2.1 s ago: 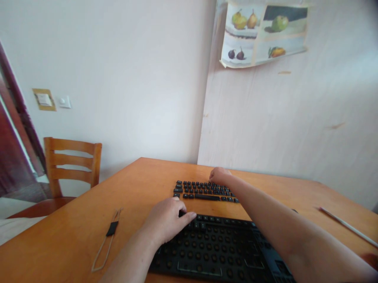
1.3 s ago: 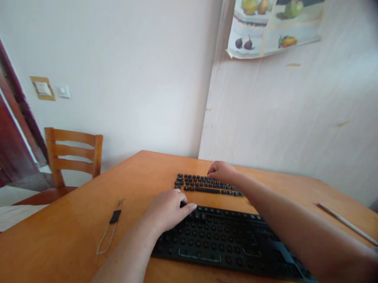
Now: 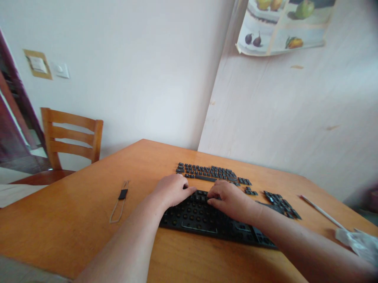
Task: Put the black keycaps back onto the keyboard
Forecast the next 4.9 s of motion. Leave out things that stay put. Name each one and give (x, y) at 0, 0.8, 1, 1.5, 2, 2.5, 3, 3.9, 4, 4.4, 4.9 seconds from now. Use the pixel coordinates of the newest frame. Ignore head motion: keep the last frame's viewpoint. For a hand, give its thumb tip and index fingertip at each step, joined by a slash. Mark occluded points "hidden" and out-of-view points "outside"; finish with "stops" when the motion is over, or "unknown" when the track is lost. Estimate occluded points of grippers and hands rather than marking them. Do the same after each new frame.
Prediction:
black keycap: hidden hidden hidden hidden hidden hidden (215, 164) (214, 164) (214, 163) (220, 183) (215, 200)
right hand: (211, 201)/(211, 203) (210, 202)/(212, 205) (211, 201)/(214, 206) (215, 201)/(214, 211) (221, 182)/(222, 190) (220, 167)/(218, 168) unknown

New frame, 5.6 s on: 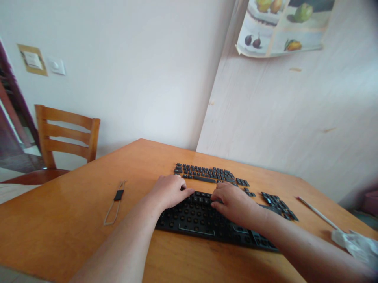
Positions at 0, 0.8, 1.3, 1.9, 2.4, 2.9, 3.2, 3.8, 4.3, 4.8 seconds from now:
black keycap: hidden hidden hidden hidden (216, 168) (216, 168) (214, 168) (216, 169) (221, 200) (219, 201)
right hand: (214, 204)/(215, 206) (216, 203)/(217, 209) (218, 206)/(221, 215) (226, 173)/(230, 180) (215, 168)/(216, 166) unknown

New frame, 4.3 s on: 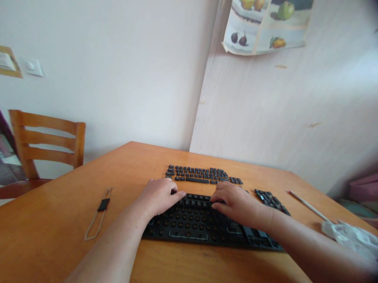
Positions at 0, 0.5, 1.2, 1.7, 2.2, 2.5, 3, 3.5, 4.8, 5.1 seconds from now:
left hand: (186, 193)/(177, 197) (187, 193)/(177, 197) (187, 193)/(178, 197) (187, 193)/(177, 197) (186, 193)/(177, 197) (185, 192)/(176, 196) (182, 185)/(176, 190) (200, 176)/(191, 178) (207, 167)/(205, 167) (207, 166)/(204, 167)
right hand: (214, 205)/(214, 207) (213, 206)/(214, 209) (212, 206)/(217, 210) (217, 205)/(220, 215) (230, 194)/(231, 204) (261, 186)/(263, 197) (280, 185)/(287, 201) (293, 185)/(286, 195) (284, 186)/(276, 196) (283, 186)/(277, 196)

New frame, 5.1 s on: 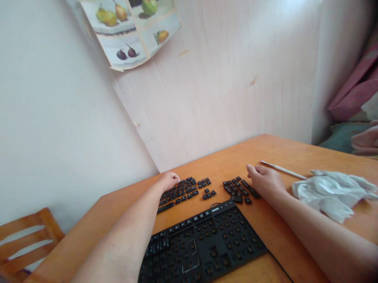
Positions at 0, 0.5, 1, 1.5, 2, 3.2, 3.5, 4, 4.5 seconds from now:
black keycap: (179, 182) (180, 181) (177, 179) (169, 199) (172, 235) stops
left hand: (179, 182)/(178, 183) (180, 183)/(179, 182) (178, 181)/(177, 181) (168, 203)/(168, 202) (171, 240)/(171, 238) stops
right hand: (247, 166)/(249, 179) (247, 166)/(249, 179) (247, 167)/(249, 180) (247, 167)/(249, 178) (248, 168)/(249, 178) (223, 214)/(219, 206) stops

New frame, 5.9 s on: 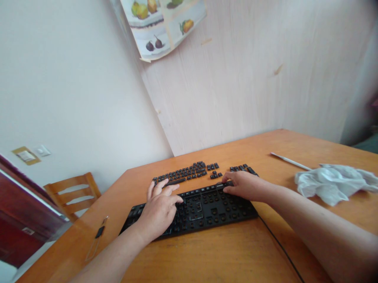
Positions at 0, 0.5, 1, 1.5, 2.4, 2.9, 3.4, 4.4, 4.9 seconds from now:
black keycap: hidden hidden hidden (193, 163) (193, 163) (193, 163) (193, 163) (186, 189) (188, 198)
left hand: (171, 204)/(182, 203) (177, 182)/(180, 182) (187, 164)/(191, 165) (191, 162)/(194, 163) (191, 162)/(191, 163) (191, 162)/(192, 163) (193, 164)/(193, 163) (186, 192)/(185, 189) (188, 202)/(187, 199)

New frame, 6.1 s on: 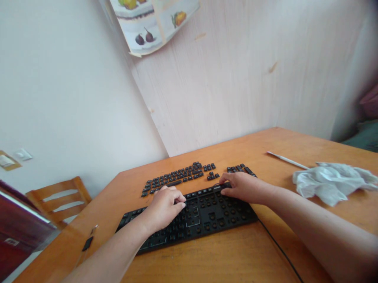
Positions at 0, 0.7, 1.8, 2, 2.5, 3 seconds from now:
left hand: (184, 204)/(184, 207) (182, 203)/(184, 206) (178, 205)/(184, 207) (176, 190)/(180, 190) (189, 164)/(190, 165) (194, 162)/(195, 162)

